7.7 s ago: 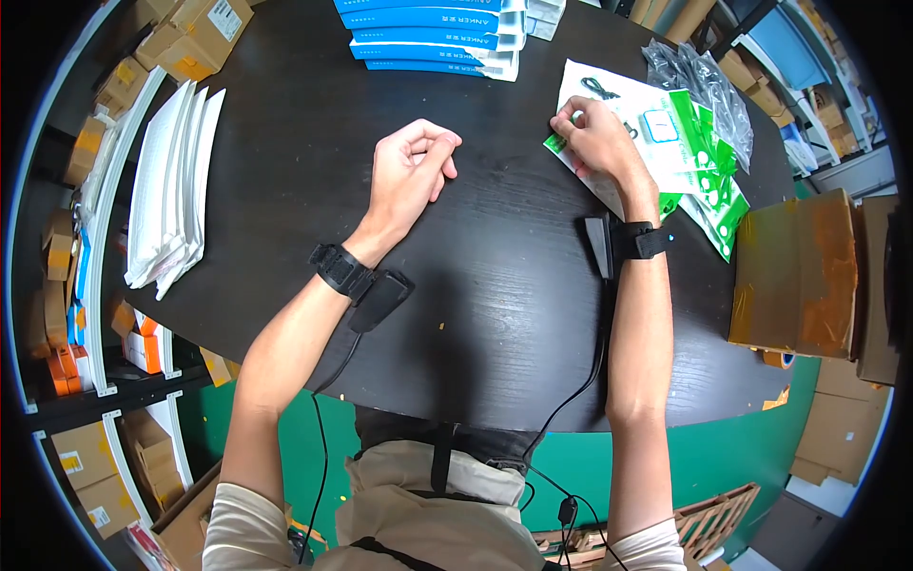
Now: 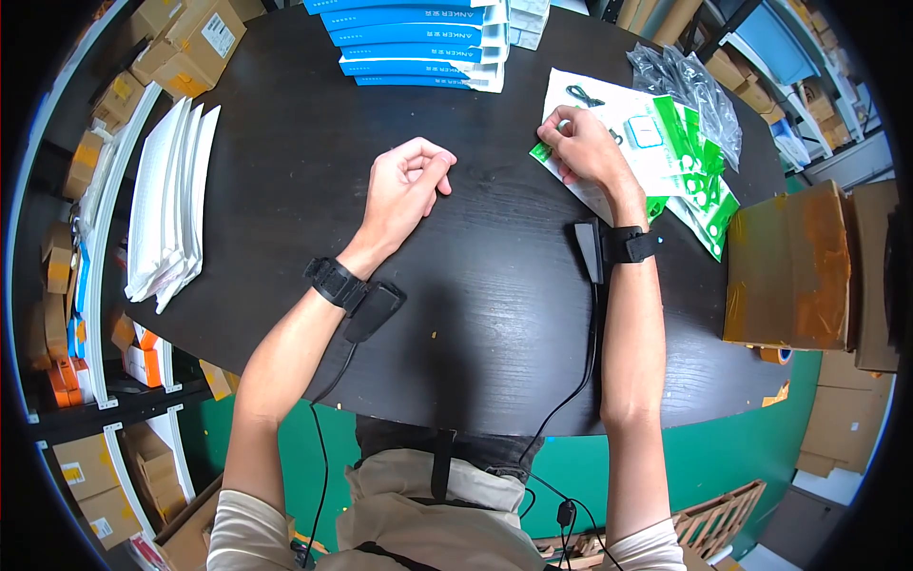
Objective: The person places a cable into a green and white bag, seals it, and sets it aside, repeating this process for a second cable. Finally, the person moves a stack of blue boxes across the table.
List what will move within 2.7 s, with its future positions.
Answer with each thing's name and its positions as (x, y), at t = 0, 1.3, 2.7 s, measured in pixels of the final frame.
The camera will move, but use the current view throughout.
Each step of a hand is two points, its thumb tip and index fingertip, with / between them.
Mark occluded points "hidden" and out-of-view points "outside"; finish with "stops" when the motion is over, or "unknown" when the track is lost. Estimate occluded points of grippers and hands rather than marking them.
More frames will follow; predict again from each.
stack of blue and white boxes: (414, 31) (414, 31) (465, 251)
left hand: (449, 158)/(455, 165) (452, 155)/(454, 166) (340, 354)/(350, 347)
right hand: (542, 130)/(548, 139) (454, 94)/(452, 97) (529, 351)/(528, 357)

